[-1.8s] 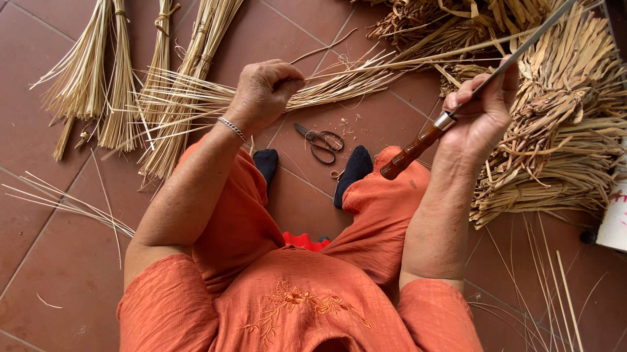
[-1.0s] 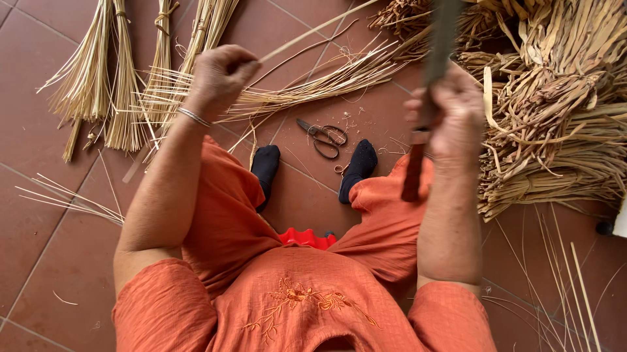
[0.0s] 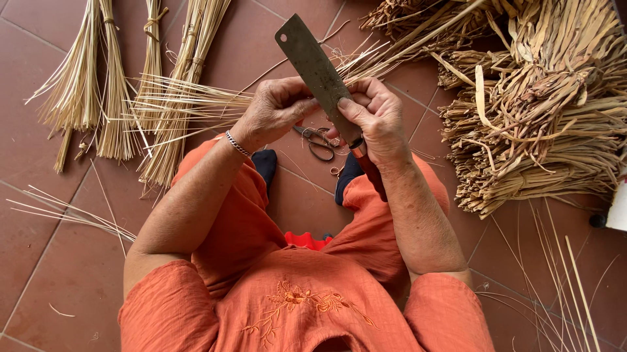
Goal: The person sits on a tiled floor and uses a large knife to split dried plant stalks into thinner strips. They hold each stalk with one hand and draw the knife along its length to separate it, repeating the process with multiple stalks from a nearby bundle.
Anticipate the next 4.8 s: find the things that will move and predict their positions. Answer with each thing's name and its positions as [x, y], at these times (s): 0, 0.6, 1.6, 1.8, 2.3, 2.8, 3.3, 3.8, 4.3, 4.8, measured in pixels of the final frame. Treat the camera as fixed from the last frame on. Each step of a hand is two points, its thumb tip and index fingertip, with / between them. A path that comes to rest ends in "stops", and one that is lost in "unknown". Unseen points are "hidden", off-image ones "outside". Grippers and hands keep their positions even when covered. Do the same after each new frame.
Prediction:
cleaver with wooden handle: [334, 99] [376, 93] [332, 106] [360, 94] [377, 92] [399, 95] [460, 105] [424, 100] [381, 102] [430, 96]
thin dried stalk strip: [402, 53] [415, 64] [372, 71] [383, 69] [395, 75] [360, 92] [315, 98] [338, 102] [338, 92] [341, 85]
left hand: [321, 100]/[329, 93] [304, 114]/[309, 111] [312, 109]/[317, 107] [306, 113]/[308, 113] [290, 118]/[295, 115] [270, 121]/[275, 120] [248, 117]/[253, 111] [267, 120]/[272, 117] [321, 103]/[321, 103] [254, 45]/[257, 53]
right hand: [344, 98]/[345, 88] [386, 86]/[389, 78] [345, 99]/[346, 90] [366, 88]/[367, 80] [387, 86]/[388, 79] [408, 88]/[410, 79] [479, 83]/[474, 71] [438, 84]/[435, 58] [389, 88]/[379, 70] [441, 76]/[432, 67]

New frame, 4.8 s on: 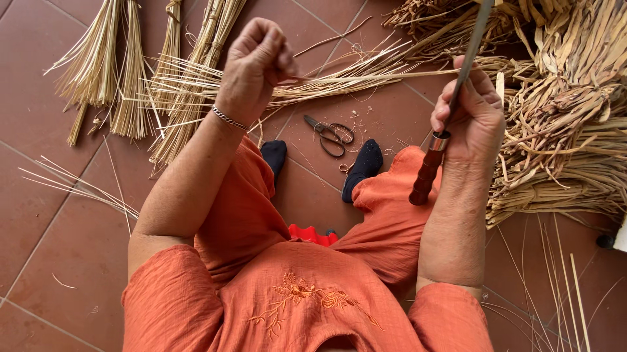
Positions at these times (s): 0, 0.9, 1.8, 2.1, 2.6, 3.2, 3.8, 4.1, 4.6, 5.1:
cleaver with wooden handle: [455, 98] [438, 91] [374, 82] [382, 78] [484, 90] [386, 94] [432, 92] [425, 100] [429, 93] [388, 94]
thin dried stalk strip: [362, 78] [335, 90] [285, 96] [279, 97] [269, 104] [334, 90] [331, 94] [322, 90] [327, 63] [274, 7]
left hand: [276, 29]/[278, 38] [307, 54]/[306, 43] [341, 79]/[343, 69] [340, 79]/[339, 72] [330, 87]/[331, 81] [332, 94]/[333, 91] [320, 99]/[324, 99] [318, 90]/[320, 89] [346, 96]/[346, 76] [306, 25]/[311, 18]
right hand: [469, 78]/[460, 68] [453, 75]/[446, 59] [382, 77]/[409, 44] [386, 77]/[403, 41] [513, 69]/[541, 44] [398, 82]/[396, 65] [446, 78]/[442, 74] [442, 81]/[433, 74] [447, 73]/[441, 53] [396, 73]/[395, 47]

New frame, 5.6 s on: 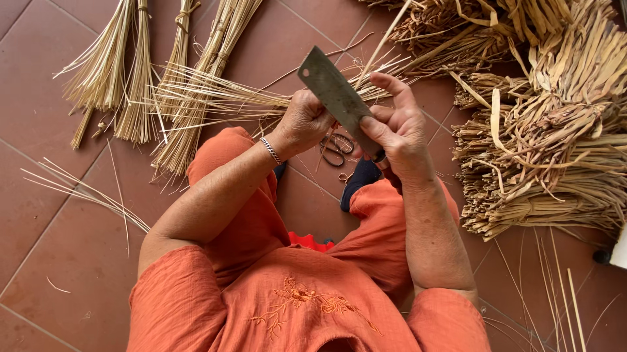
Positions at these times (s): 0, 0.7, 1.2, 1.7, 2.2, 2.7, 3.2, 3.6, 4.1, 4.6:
cleaver with wooden handle: [353, 119] [409, 112] [360, 114] [389, 115] [422, 113] [389, 110] [444, 115] [385, 114] [396, 118] [420, 113]
thin dried stalk strip: [380, 44] [397, 69] [443, 62] [442, 88] [397, 101] [429, 93] [337, 93] [338, 110] stops
left hand: [344, 106]/[348, 113] [342, 118]/[348, 119] [339, 110]/[344, 102] [314, 114]/[315, 110] [277, 100]/[280, 92] [309, 110]/[311, 108] [252, 97]/[253, 91] [286, 111]/[293, 106] [282, 121]/[288, 115] [272, 116]/[279, 113]
right hand: [363, 119]/[376, 75] [417, 97]/[420, 73] [366, 111]/[364, 95] [401, 107]/[401, 98] [430, 101]/[429, 98] [397, 103]/[397, 97] [454, 107]/[455, 100] [399, 108]/[398, 102] [406, 114]/[405, 107] [432, 109]/[431, 102]

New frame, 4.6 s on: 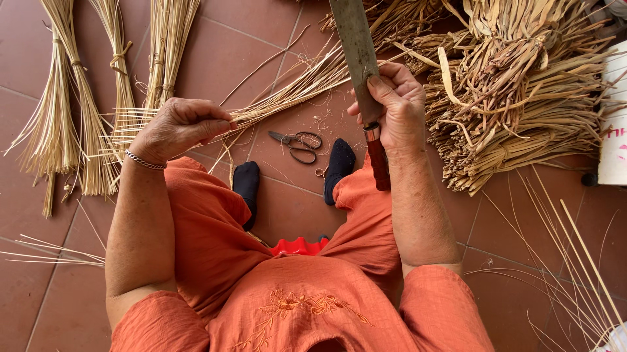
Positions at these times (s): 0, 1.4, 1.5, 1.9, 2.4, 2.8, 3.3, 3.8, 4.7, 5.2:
cleaver with wooden handle: [364, 83] [265, 135] [237, 154] [245, 142] [220, 206] [225, 217] [238, 238] [239, 230] [232, 244] [233, 240]
thin dried stalk strip: [284, 106] [222, 124] [221, 139] [215, 142] [208, 143] [241, 157] [261, 177] [261, 182] [261, 172] [259, 181]
left hand: [226, 127]/[232, 122] [219, 184]/[218, 165] [219, 184]/[221, 173] [186, 238]/[199, 234] [201, 240]/[209, 228] [228, 250]/[233, 237] [245, 255]/[247, 242] [237, 278]/[238, 262] [240, 254]/[244, 247] [236, 268]/[237, 257]
right hand: [374, 76]/[371, 70] [260, 116]/[246, 100] [236, 143]/[224, 126] [232, 123]/[228, 115] [219, 203]/[209, 190] [237, 218]/[230, 207] [254, 237]/[248, 226] [257, 228]/[253, 220] [245, 241]/[243, 232] [250, 237]/[247, 229]

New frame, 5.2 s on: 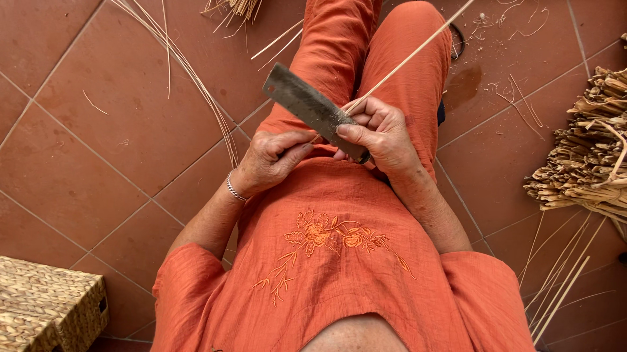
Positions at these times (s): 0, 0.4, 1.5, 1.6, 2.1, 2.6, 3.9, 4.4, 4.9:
cleaver with wooden handle: [323, 117] [354, 94] [343, 102] [362, 91] [334, 107] [357, 89] [400, 71] [358, 80] [362, 80]
thin dried stalk strip: [397, 70] [390, 80] [382, 85] [388, 84] [381, 83] [350, 106] [10, 76] [375, 48] [377, 55]
left hand: [310, 146]/[317, 136] [291, 157]/[298, 148] [285, 157]/[290, 150] [278, 163]/[283, 156] [327, 129]/[332, 123] [283, 153]/[291, 147] outside [285, 83]/[294, 81] [317, 90]/[313, 88]
right hand: [344, 126]/[344, 115] [366, 107]/[370, 98] [364, 110]/[367, 101] [374, 102]/[380, 95] [352, 117]/[354, 108] [376, 100]/[381, 94] [409, 80]/[398, 70] [370, 88]/[361, 54] [376, 91]/[370, 58]

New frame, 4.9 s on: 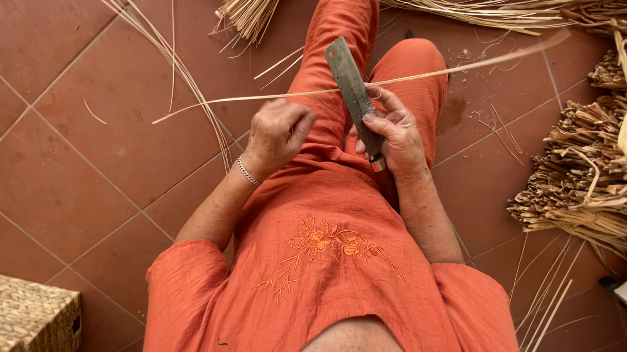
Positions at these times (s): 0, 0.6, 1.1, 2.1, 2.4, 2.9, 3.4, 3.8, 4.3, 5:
cleaver with wooden handle: [359, 106] [345, 118] [344, 121] [340, 120] [350, 113] [330, 127] [338, 120] [352, 111] [382, 115] [511, 188]
thin dried stalk strip: [372, 84] [394, 77] [399, 87] [384, 96] [380, 99] [370, 104] [361, 111] [344, 124] [365, 133] [361, 137]
left hand: [317, 112]/[313, 111] [331, 122]/[334, 115] [323, 140]/[330, 137] [275, 171]/[282, 170] [271, 177]/[276, 175] [315, 141]/[322, 142] [277, 167]/[279, 172] [282, 156]/[286, 163] [330, 150]/[330, 152] [307, 152]/[312, 157]
right hand: [371, 116]/[366, 87] [358, 127]/[355, 105] [355, 132]/[356, 119] [355, 131]/[357, 119] [363, 122]/[366, 112] [345, 133]/[344, 123] [354, 130]/[354, 119] [358, 124]/[359, 114] [391, 130]/[393, 120] [542, 176]/[545, 165]

